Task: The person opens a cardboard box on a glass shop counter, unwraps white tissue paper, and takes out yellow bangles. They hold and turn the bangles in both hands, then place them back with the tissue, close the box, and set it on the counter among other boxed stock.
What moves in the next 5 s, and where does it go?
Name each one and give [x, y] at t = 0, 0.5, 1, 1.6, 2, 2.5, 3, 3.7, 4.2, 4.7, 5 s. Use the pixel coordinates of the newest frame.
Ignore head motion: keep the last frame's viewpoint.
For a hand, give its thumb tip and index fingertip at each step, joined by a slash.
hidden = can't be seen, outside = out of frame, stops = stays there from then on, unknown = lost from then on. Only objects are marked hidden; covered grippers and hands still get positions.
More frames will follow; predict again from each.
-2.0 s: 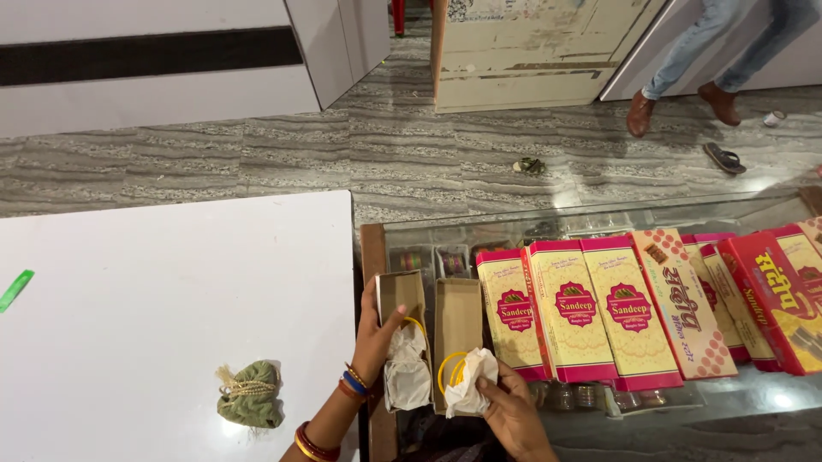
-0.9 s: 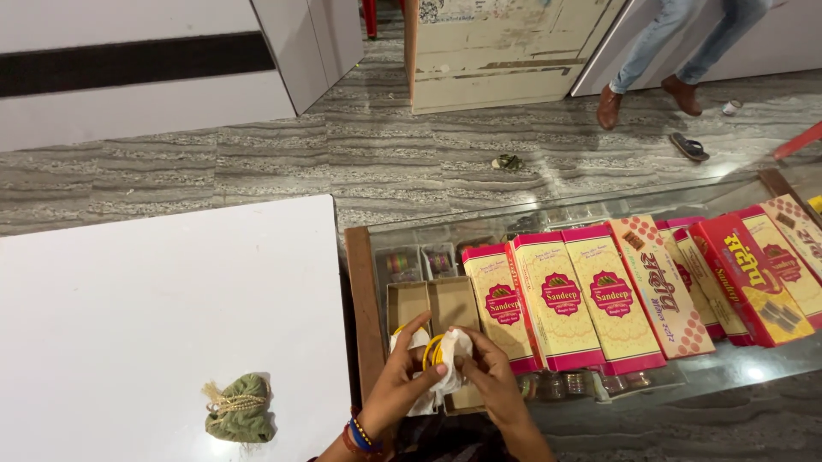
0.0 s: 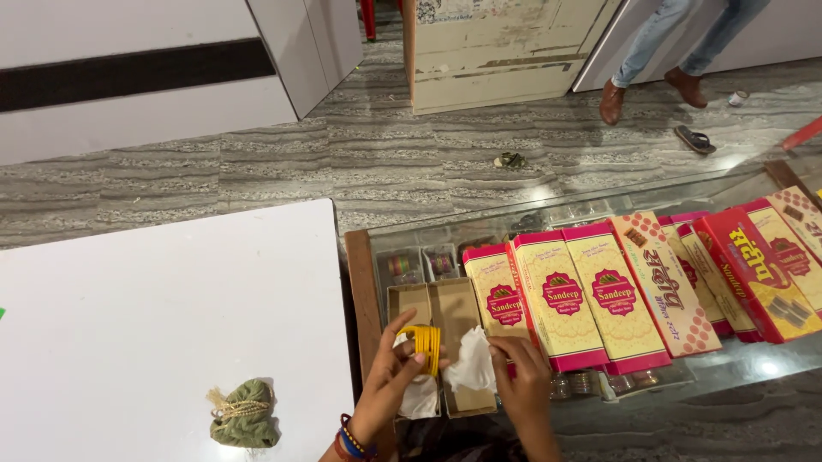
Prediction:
stack of yellow bangles: [426, 349] [409, 310] [420, 328] [418, 331] [415, 338] [416, 330] [424, 340] [432, 338] [444, 360] [451, 372] [449, 375]
left hand: [421, 354]/[414, 311] [415, 328]/[392, 281] [423, 348]/[401, 289] [404, 342]/[393, 289] [392, 342]/[391, 289] [417, 350]/[404, 293] [426, 360]/[412, 295] [432, 358]/[418, 299] [452, 383]/[434, 319] [460, 395]/[443, 329] [462, 396]/[448, 329]
right hand: [494, 347]/[494, 338] [469, 354]/[468, 342] [422, 366]/[432, 304] [439, 360]/[445, 303] [491, 352]/[463, 300] [421, 364]/[428, 313] [422, 368]/[427, 319] [438, 367]/[443, 319] [444, 387]/[447, 335] [453, 404]/[453, 350] [452, 411]/[447, 355]

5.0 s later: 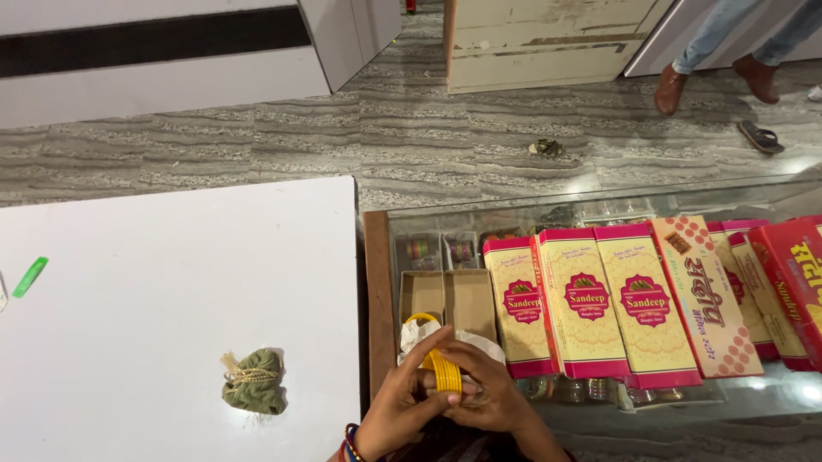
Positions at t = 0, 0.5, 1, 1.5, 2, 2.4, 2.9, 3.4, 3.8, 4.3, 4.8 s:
stack of yellow bangles: [446, 373] [446, 385] [443, 376] [414, 367] [416, 361] [421, 388] [429, 400] [427, 390] [424, 386] [421, 376] [411, 299]
left hand: [456, 398]/[447, 327] [453, 406]/[446, 339] [441, 401]/[436, 392] [423, 388]/[426, 386] [424, 386]/[428, 381] [428, 414]/[433, 412] [437, 430]/[442, 425] [432, 421]/[438, 416] [429, 418]/[430, 413] [426, 406]/[427, 397] [416, 325]/[421, 317]
right hand: [447, 410]/[447, 353] [440, 418]/[440, 366] [434, 400]/[437, 351] [423, 405]/[425, 339] [429, 396]/[425, 338] [427, 434]/[422, 359] [434, 441]/[427, 375] [428, 432]/[424, 363] [424, 419]/[423, 358] [424, 405]/[426, 350] [426, 339]/[429, 273]

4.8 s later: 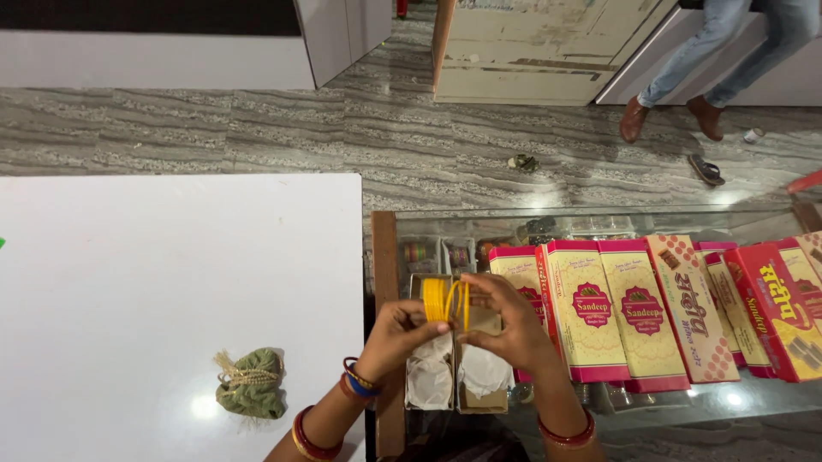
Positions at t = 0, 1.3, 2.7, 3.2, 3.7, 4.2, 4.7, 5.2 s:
stack of yellow bangles: [441, 302] [400, 279] [409, 280] [411, 282] [419, 289] [429, 299] [414, 280] [413, 280]
left hand: [444, 328]/[448, 321] [385, 293]/[391, 288] [401, 298]/[407, 294] [402, 300]/[407, 295] [412, 308]/[418, 302] [417, 314]/[425, 308] [405, 295]/[411, 291] [404, 297]/[410, 292]
right hand: [456, 342]/[462, 277] [451, 319]/[450, 303] [448, 334]/[453, 284] [444, 326]/[447, 282] [439, 317]/[446, 278] [431, 328]/[437, 276] [442, 318]/[442, 273] [441, 322]/[440, 279]

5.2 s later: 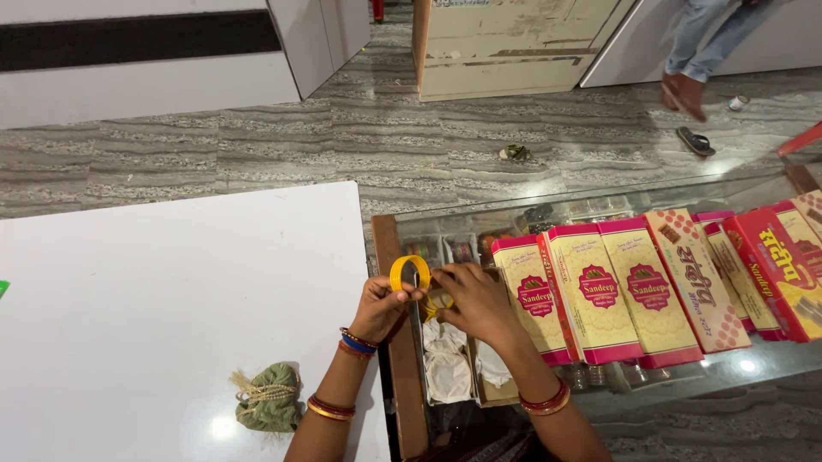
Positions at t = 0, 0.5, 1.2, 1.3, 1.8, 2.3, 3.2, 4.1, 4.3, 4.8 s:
stack of yellow bangles: [410, 276] [412, 276] [412, 274] [408, 272] [410, 275] [426, 291] [413, 281] [422, 285] stops
left hand: [403, 293]/[409, 288] [406, 293]/[411, 288] [403, 292]/[410, 286] [400, 289]/[407, 284] [401, 291]/[407, 287] [417, 309]/[423, 303] [401, 289]/[408, 282] stops
right hand: [442, 314]/[437, 272] [440, 308]/[440, 272] [439, 315]/[448, 264] [439, 314]/[447, 266] [436, 317]/[442, 272] [428, 317]/[432, 262] [435, 322]/[436, 277] [448, 310]/[453, 304] [451, 319]/[457, 308] [452, 328]/[458, 315]

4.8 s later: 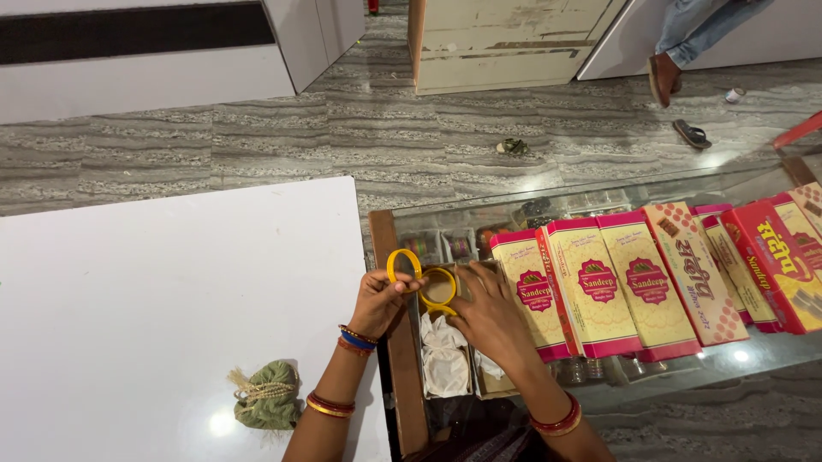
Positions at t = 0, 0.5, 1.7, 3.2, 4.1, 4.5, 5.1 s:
stack of yellow bangles: [421, 277] [425, 282] [428, 284] [429, 282] [435, 292] stops
left hand: [400, 285]/[407, 279] [408, 291]/[414, 286] [396, 278]/[403, 270] [396, 279]/[403, 272] [424, 308]/[431, 298] [418, 282]/[421, 273] [419, 283]/[421, 273]
right hand: [452, 322]/[457, 310] [445, 314]/[450, 287] [433, 312]/[429, 262] [448, 317]/[453, 304] [434, 318]/[432, 268] [441, 312]/[439, 271] [439, 315]/[436, 274]

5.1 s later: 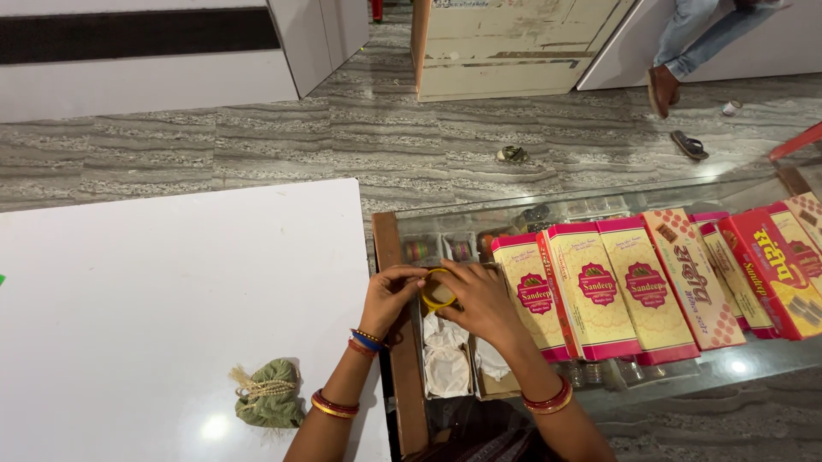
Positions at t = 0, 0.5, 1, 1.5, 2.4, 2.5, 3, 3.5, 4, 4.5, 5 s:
white tissue paper: [491, 359] [491, 359] [491, 359] [491, 359] [491, 359] [491, 359] [500, 339] [443, 291] [450, 287] [450, 292] [449, 293]
left hand: [423, 283]/[425, 273] [429, 295]/[431, 277] [431, 302]/[435, 279] [431, 303]/[437, 282] [425, 286]/[425, 271] [424, 286]/[424, 272] [425, 286]/[425, 272] [421, 282]/[420, 266] [437, 292]/[437, 275] stops
right hand: [442, 315]/[440, 274] [451, 308]/[450, 277] [454, 309]/[452, 279] [454, 310]/[453, 278] [524, 318]/[529, 294] [519, 339]/[525, 315] [513, 331]/[511, 316] [457, 278]/[461, 263] [514, 243]/[522, 225] [462, 284]/[464, 272] [461, 285]/[460, 275]

